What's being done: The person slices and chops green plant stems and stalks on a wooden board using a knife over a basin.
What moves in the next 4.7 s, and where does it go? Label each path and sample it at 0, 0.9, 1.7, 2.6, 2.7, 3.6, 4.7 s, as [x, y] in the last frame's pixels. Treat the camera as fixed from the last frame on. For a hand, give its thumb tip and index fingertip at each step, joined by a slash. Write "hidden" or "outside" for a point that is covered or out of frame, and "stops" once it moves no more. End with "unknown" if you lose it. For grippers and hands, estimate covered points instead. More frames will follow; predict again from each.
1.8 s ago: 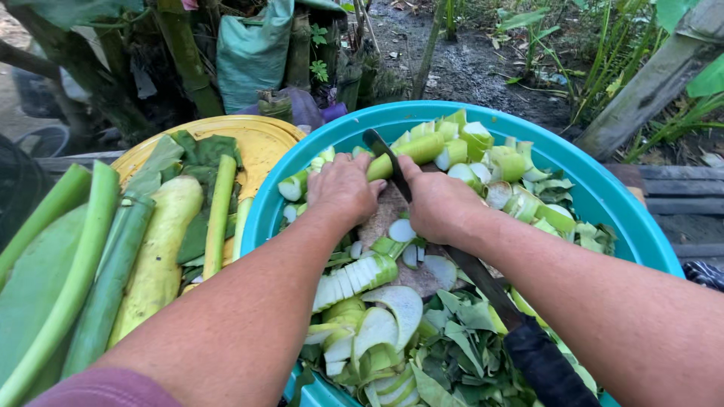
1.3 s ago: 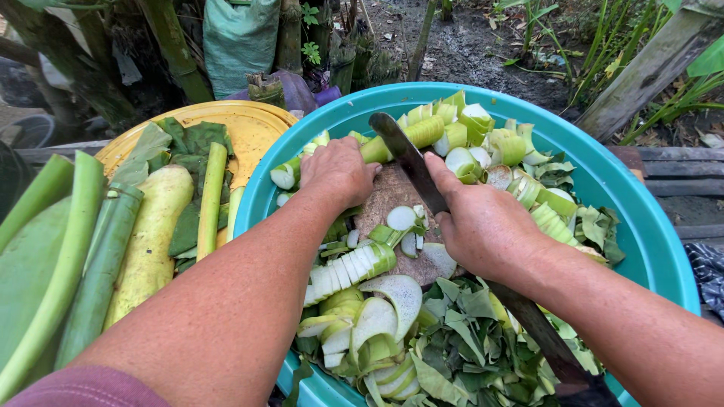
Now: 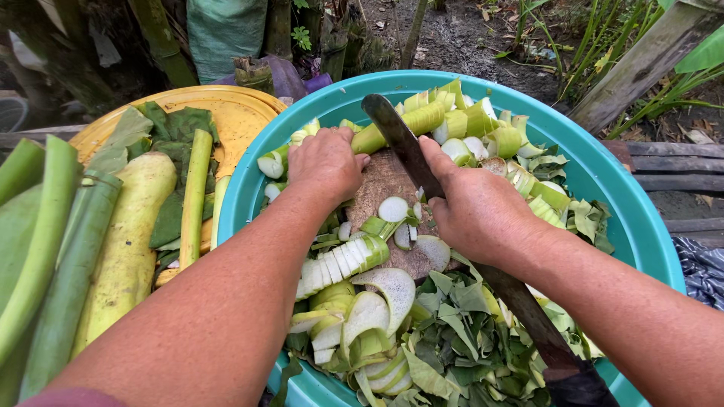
long dark machete knife: [494, 277] [494, 289] [468, 276] [479, 282] [487, 286] [473, 275] [479, 275]
green plant stalk: [382, 132] [383, 132] [385, 133] [381, 141] [364, 142] [358, 148] [367, 149]
scored green stalk section: hidden hidden hidden hidden [417, 115] [420, 108] [408, 90]
left hand: [369, 163]/[350, 149] [366, 164]/[345, 145] [358, 161]/[333, 135] [365, 178]/[338, 137] [365, 169]/[349, 145] [357, 170]/[348, 146] [366, 168]/[353, 139]
right hand: [444, 205]/[432, 134] [439, 212]/[427, 140] [418, 212]/[403, 148] [429, 216]/[421, 148] [432, 218]/[425, 146] [422, 210]/[409, 143] [429, 209]/[415, 145]

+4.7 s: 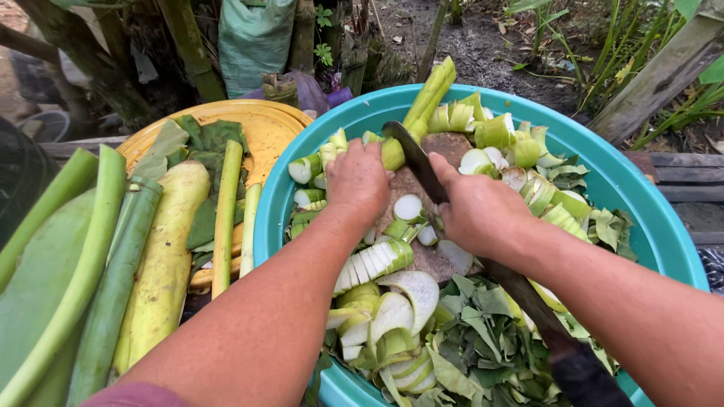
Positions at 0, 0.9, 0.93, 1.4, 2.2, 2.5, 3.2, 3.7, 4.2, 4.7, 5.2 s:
long dark machete knife: [500, 271] [522, 295] [518, 294] [509, 293] [504, 276] [515, 300] [512, 296] [476, 264] [506, 293] [485, 266] [498, 278]
scored green stalk section: [430, 97] [413, 89] [410, 91] [408, 91] [385, 99] [386, 102] [384, 102] [389, 107] stops
left hand: [388, 171]/[376, 145] [392, 155]/[384, 153] [391, 155]/[384, 153] [393, 173]/[384, 155] [382, 176]/[378, 146] [384, 164]/[378, 151] [378, 156]/[371, 154] [378, 158]/[371, 153] [376, 162]/[367, 154] [378, 181]/[369, 145] [387, 168]/[375, 160]
right hand: [450, 209]/[436, 149] [464, 222]/[454, 154] [461, 219]/[450, 153] [455, 226]/[442, 163] [451, 214]/[441, 151] [464, 227]/[454, 158] [456, 222]/[452, 153] [426, 208]/[411, 147] [450, 225]/[443, 160] [434, 209]/[426, 149] [449, 216]/[436, 155]

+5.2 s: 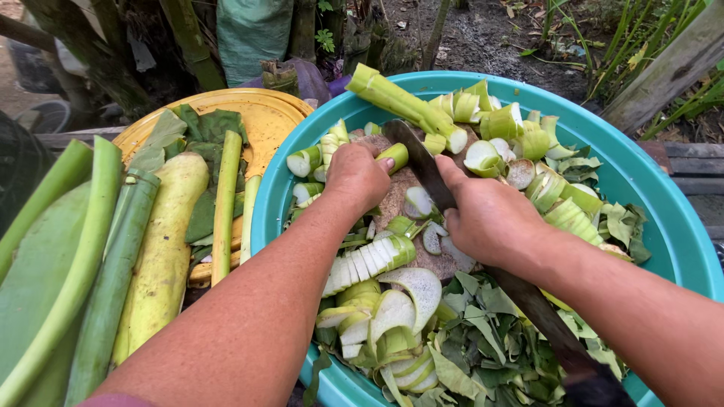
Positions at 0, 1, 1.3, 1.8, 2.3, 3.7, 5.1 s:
long dark machete knife: [507, 279] [499, 276] [514, 285] [506, 277] [514, 287] [514, 285] [489, 302]
green plant stalk: [393, 157] [384, 146] [396, 152] [392, 153] [388, 147] [395, 153] [377, 158]
left hand: [393, 162]/[381, 154] [399, 168]/[371, 136] [394, 160]/[377, 145] [396, 162]/[380, 150] [387, 155]/[368, 145] [402, 165]/[384, 141] [379, 167]/[366, 152]
right hand: [457, 214]/[445, 150] [447, 215]/[438, 150] [461, 220]/[458, 150] [454, 212]/[439, 151] [459, 219]/[452, 152] [471, 238]/[462, 160] [428, 220]/[425, 172]

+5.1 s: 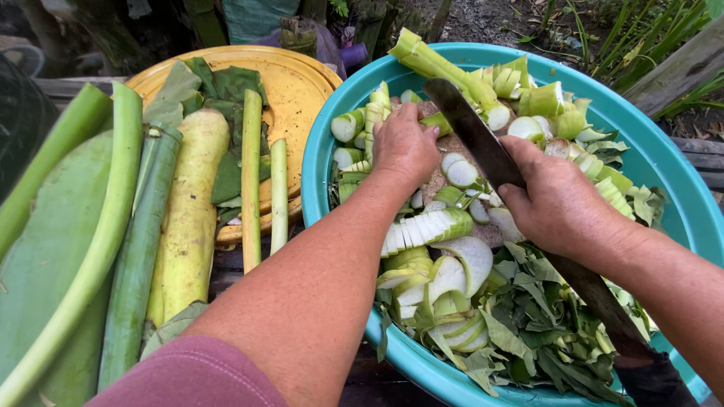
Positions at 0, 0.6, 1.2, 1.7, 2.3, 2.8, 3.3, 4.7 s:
long dark machete knife: [565, 267] [545, 238] [544, 231] [519, 216] [546, 236] [562, 239] [548, 232] [538, 226]
green plant stalk: [434, 124] [437, 121] [438, 119] [432, 125] [435, 118] [443, 112] [437, 111] [443, 120]
left hand: [437, 134]/[422, 118] [437, 130]/[423, 111] [441, 131]/[428, 111] [436, 136]/[430, 114] [430, 116]/[416, 114] [436, 112]/[415, 111] [440, 122]/[424, 112] [444, 141]/[445, 104]
right hand: [503, 187]/[501, 139] [502, 164]/[500, 142] [499, 164]/[497, 141] [477, 156]/[480, 138] [501, 167]/[497, 147] [511, 162]/[520, 141] [498, 170]/[507, 152] [485, 162]/[496, 147]

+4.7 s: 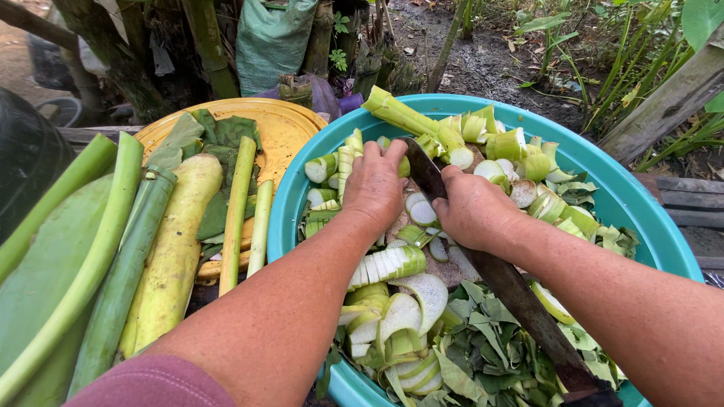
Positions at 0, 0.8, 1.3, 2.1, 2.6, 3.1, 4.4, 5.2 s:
long dark machete knife: [490, 266] [497, 269] [507, 277] [504, 279] [507, 276] [486, 274] [504, 293] [501, 288]
left hand: [403, 184]/[401, 151] [406, 181]/[393, 153] [400, 172]/[389, 159] [398, 173]/[389, 163] [400, 172]/[390, 162] [395, 176]/[385, 163] [385, 172]/[385, 167] [381, 171]/[370, 159]
right hand: [437, 204]/[449, 190] [442, 199]/[455, 187] [454, 201]/[466, 187] [457, 209]/[461, 192] [453, 205]/[462, 191] [440, 212]/[440, 194] [447, 216]/[458, 204] [443, 214]/[455, 202]

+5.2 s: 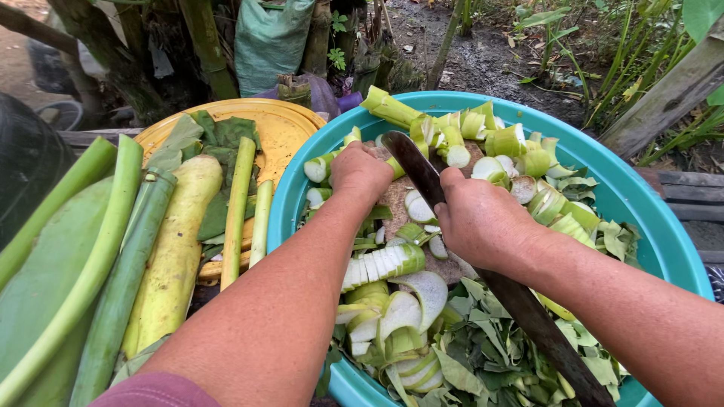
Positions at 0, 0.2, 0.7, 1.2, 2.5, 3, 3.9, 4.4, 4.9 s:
long dark machete knife: [501, 284] [488, 277] [532, 266] [523, 271] [553, 271] [538, 268] [517, 252] [529, 260] [507, 269]
scored green stalk section: [397, 111] [397, 111] [404, 112] [400, 131] [444, 151] [454, 154] [443, 161] [431, 167] [427, 165]
left hand: [379, 168]/[369, 155] [386, 168]/[375, 162] [407, 153]/[392, 132] [397, 188]/[415, 164] [445, 179]/[424, 145] [440, 174]/[444, 143] [442, 178]/[430, 151] [442, 192]/[406, 150] [435, 186]/[409, 159]
right hand: [441, 210]/[454, 197] [432, 211]/[442, 199] [480, 188]/[493, 178] [477, 195]/[490, 185] [505, 192]/[516, 182] [492, 200]/[502, 190] [469, 189]/[475, 177] [478, 187]/[491, 178] [456, 200]/[463, 188]

